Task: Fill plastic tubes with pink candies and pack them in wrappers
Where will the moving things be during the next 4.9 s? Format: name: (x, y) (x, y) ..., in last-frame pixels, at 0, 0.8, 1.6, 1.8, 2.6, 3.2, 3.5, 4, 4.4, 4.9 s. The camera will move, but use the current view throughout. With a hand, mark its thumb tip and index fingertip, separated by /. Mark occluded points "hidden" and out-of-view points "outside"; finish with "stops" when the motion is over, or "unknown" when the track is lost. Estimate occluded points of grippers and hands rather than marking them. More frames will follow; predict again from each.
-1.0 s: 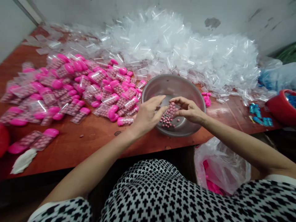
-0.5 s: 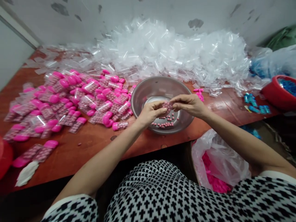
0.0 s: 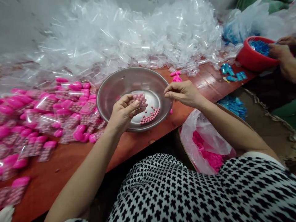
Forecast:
clear plastic candy tube: (138, 102) (141, 105) (135, 107) (136, 107) (135, 109) (126, 108) (128, 111) (120, 107) hidden hidden
pink flip cap: hidden (178, 93) (143, 100) (141, 92) (141, 105) (131, 101) (134, 107) (125, 103) hidden hidden
left hand: (142, 103)/(140, 97) (132, 92)/(144, 100) (139, 109)/(142, 103) (138, 109)/(142, 102) (137, 109)/(144, 109) (125, 106)/(129, 100) (132, 112)/(133, 104) (122, 108)/(125, 100) unknown
right hand: (166, 95)/(166, 95) (175, 88)/(174, 84) (144, 105)/(140, 99) (141, 99)/(136, 93) (141, 110)/(140, 107) (144, 101)/(140, 96) (132, 106)/(129, 110) (124, 98)/(122, 103) (173, 66)/(172, 67) (163, 70)/(163, 58)

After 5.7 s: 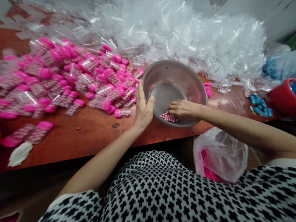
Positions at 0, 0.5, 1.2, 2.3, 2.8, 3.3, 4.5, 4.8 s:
clear plastic candy tube: (172, 113) (168, 102) (180, 100) (179, 95) (176, 95) (181, 98) (178, 94) (179, 95)
pink flip cap: hidden hidden hidden hidden (205, 86) (197, 97) (193, 92) (187, 95)
left hand: (155, 96)/(147, 79) (154, 93)/(149, 77) (183, 102)/(179, 97) (183, 94)/(179, 92) (179, 88)/(178, 91) (185, 98)/(184, 96) (183, 92)/(181, 90) (184, 94)/(180, 91)
right hand: (173, 114)/(172, 114) (171, 108)/(165, 100) (182, 105)/(180, 98) (210, 84)/(208, 82) (205, 87)/(202, 86) (198, 99)/(188, 94) (192, 96)/(192, 88) (184, 98)/(182, 90)

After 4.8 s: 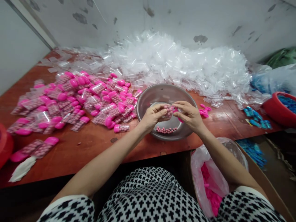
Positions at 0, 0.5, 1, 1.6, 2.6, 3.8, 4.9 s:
clear plastic candy tube: (169, 111) (165, 109) (164, 113) (166, 113) (166, 116) (167, 119) hidden
pink flip cap: (176, 111) (178, 115) (176, 120) (182, 106) (171, 114) (174, 117) hidden
left hand: (171, 110)/(170, 107) (171, 111)/(168, 107) (170, 115)/(168, 110) (171, 114)/(171, 112) (169, 118)/(172, 115) (170, 120)/(173, 117) unknown
right hand: (173, 113)/(172, 107) (178, 120)/(174, 118) (176, 122)/(175, 123) (178, 106)/(174, 102) (169, 119)/(169, 113) (176, 119)/(169, 116) (194, 91)/(191, 90)

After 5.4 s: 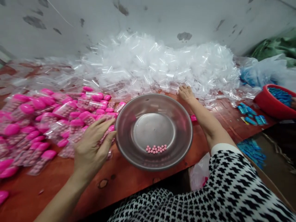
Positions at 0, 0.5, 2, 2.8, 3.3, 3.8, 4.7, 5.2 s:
round steel bowl: (154, 131) (156, 131) (155, 136) (163, 144) (156, 140) (153, 138) stops
clear plastic candy tube: hidden hidden (170, 151) (142, 162) (126, 140) (139, 131) (150, 137) (151, 139)
left hand: (116, 131)/(118, 118) (128, 146)/(116, 131) (140, 160)/(118, 131) (146, 173)/(118, 149) (128, 160)/(107, 134) (142, 139)/(142, 122) (153, 144)/(153, 132) (157, 148)/(155, 137)
right hand: (180, 92)/(179, 93) (179, 93)/(180, 92) (174, 148)/(170, 148) (140, 175)/(132, 166) (126, 150)/(124, 130) (141, 139)/(137, 122) (153, 139)/(148, 134) (154, 145)/(158, 142)

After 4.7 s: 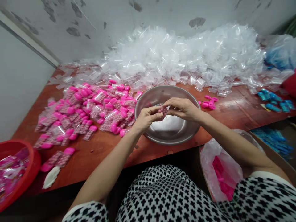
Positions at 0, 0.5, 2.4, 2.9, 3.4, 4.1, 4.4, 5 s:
clear plastic candy tube: (164, 111) (164, 114) (163, 113) (164, 112) (164, 112) (165, 122) (167, 124) (162, 119)
pink flip cap: hidden hidden (231, 102) (230, 94) (229, 92) (130, 153) (120, 160) hidden
left hand: (167, 115)/(166, 109) (170, 118)/(168, 113) (167, 113)/(163, 110) (170, 113)/(164, 109) (169, 113)/(166, 108) (167, 124)/(171, 119) (170, 126)/(173, 127) (165, 117)/(168, 113)
right hand: (167, 112)/(162, 109) (167, 118)/(170, 117) unknown

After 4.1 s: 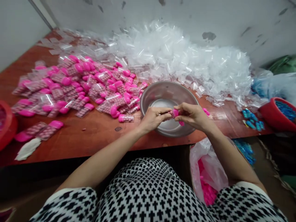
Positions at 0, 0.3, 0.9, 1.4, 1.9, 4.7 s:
pink flip cap: (176, 113) (173, 115) (182, 100) (185, 110) (175, 106) hidden
left hand: (173, 116)/(175, 113) (175, 118)/(177, 121) (175, 108)/(175, 106) (176, 115)/(177, 112) (173, 110)/(176, 108) (122, 142)/(123, 133)
right hand: (175, 119)/(174, 113) (178, 121)/(176, 117) (189, 114)/(183, 101) (184, 110)/(174, 112) (178, 104)/(171, 110) (186, 133)/(181, 120)

